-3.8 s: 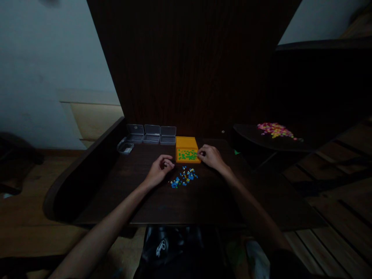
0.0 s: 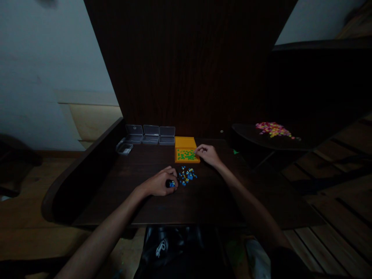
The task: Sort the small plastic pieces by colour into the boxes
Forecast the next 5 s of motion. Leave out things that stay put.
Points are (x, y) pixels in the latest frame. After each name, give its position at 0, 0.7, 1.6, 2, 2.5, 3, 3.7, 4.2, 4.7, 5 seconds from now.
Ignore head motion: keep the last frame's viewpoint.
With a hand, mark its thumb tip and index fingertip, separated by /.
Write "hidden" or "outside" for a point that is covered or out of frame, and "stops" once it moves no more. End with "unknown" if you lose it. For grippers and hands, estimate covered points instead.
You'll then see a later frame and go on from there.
left hand: (175, 189)/(177, 190) (178, 175)/(178, 176) (176, 171)/(178, 170) (175, 170)/(177, 168) (172, 160)/(172, 161) (180, 151)/(181, 152) (178, 151)/(180, 152) (174, 161)/(173, 157) (179, 163)/(178, 153) (178, 162)/(178, 153)

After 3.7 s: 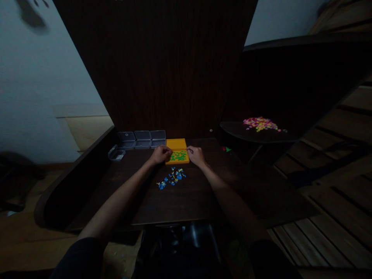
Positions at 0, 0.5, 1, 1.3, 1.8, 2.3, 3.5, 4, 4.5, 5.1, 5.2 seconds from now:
yellow hinged box: (177, 151) (177, 151) (177, 152) (179, 152) (178, 151) (179, 152) (178, 152) (179, 151) (179, 148) (179, 143) (179, 143)
left hand: (169, 153)/(171, 154) (164, 163)/(164, 159) (169, 164)/(169, 155) (169, 163)/(169, 155) (169, 163)/(169, 155) (168, 168)/(167, 157) (175, 175)/(170, 147) (171, 168)/(167, 149) (168, 163)/(168, 157) (169, 157)/(168, 156) (169, 156)/(168, 156)
right hand: (189, 151)/(184, 151) (187, 154)/(184, 153) (189, 148)/(187, 147) (189, 150)/(187, 151) (189, 146)/(188, 149) (189, 147)/(187, 149) (188, 146)/(187, 148) (189, 146)/(187, 147) (188, 145)/(188, 145) (188, 140)/(188, 141) (188, 140)/(188, 140)

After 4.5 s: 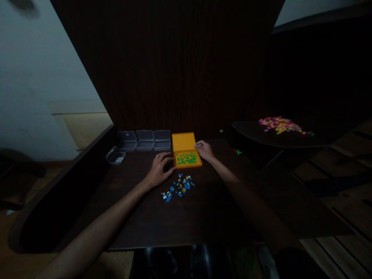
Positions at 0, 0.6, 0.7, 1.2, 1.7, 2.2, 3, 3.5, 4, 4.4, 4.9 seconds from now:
yellow hinged box: (185, 151) (186, 145) stops
clear plastic hinged box: (162, 140) (162, 140) (162, 140) (162, 140) (163, 142) (161, 150) stops
left hand: (174, 168)/(174, 161) (174, 160)/(173, 160) (175, 159)/(173, 159) (171, 157)/(170, 152) (160, 157)/(164, 153) (159, 165)/(158, 153) (162, 164)/(155, 150) (159, 163)/(157, 152) (159, 162)/(154, 147) stops
right hand: (195, 146)/(195, 147) (195, 142)/(195, 142) (195, 141)/(195, 142) (197, 140)/(195, 141) (194, 160)/(191, 160) (188, 169)/(183, 168) (183, 181)/(176, 175) (183, 178)/(177, 174) (184, 172)/(177, 169) (177, 171)/(171, 167) (178, 171)/(171, 167)

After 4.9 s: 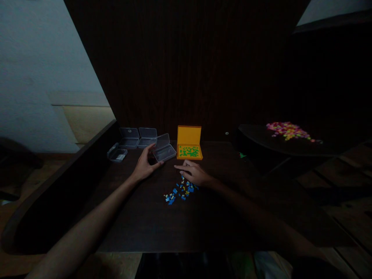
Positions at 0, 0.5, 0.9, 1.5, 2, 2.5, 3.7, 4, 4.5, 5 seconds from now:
clear plastic hinged box: (164, 148) (165, 149) (169, 153) (170, 156) (179, 162) (181, 164) (170, 156) stops
left hand: (162, 162)/(154, 145) (164, 164)/(158, 145) (167, 167)/(161, 147) (168, 169)/(164, 150) (175, 176)/(174, 156) (177, 180)/(177, 157) (169, 170)/(164, 149) stops
right hand: (180, 173)/(174, 167) (181, 173)/(179, 172) (182, 171)/(182, 173) (185, 166)/(185, 168) (189, 162)/(187, 165) (185, 167)/(183, 168) (186, 174)/(182, 172) stops

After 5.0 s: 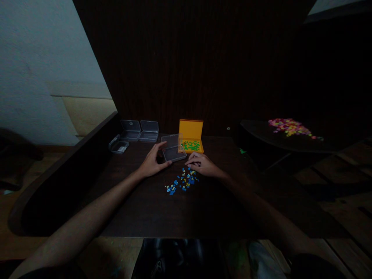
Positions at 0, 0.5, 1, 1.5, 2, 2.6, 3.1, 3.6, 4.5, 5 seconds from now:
clear plastic hinged box: (173, 149) (173, 149) (173, 149) (180, 153) (181, 155) (183, 155) stops
left hand: (171, 162)/(167, 143) (171, 162)/(166, 142) (171, 163)/(167, 143) (177, 168)/(175, 147) (178, 170)/(177, 148) (179, 170)/(178, 148) (179, 171)/(179, 150) stops
right hand: (188, 166)/(184, 165) (188, 166)/(186, 166) (189, 163)/(187, 165) (192, 157)/(189, 158) (188, 160)/(187, 161) (191, 156)/(190, 158) (188, 163)/(186, 163) (188, 162)/(186, 161) stops

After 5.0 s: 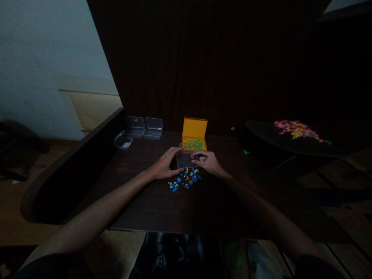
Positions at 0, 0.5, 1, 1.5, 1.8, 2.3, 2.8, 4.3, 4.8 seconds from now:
clear plastic hinged box: (187, 156) (187, 156) (188, 154) (179, 148) stops
left hand: (183, 170)/(185, 149) (183, 170)/(185, 149) (182, 169)/(183, 148) (176, 161)/(174, 141) stops
right hand: (192, 161)/(191, 158) (192, 163)/(192, 159) (199, 156)/(197, 154) (192, 171)/(191, 167) (193, 167)/(192, 167) (193, 169)/(191, 167) (191, 168)/(189, 167) stops

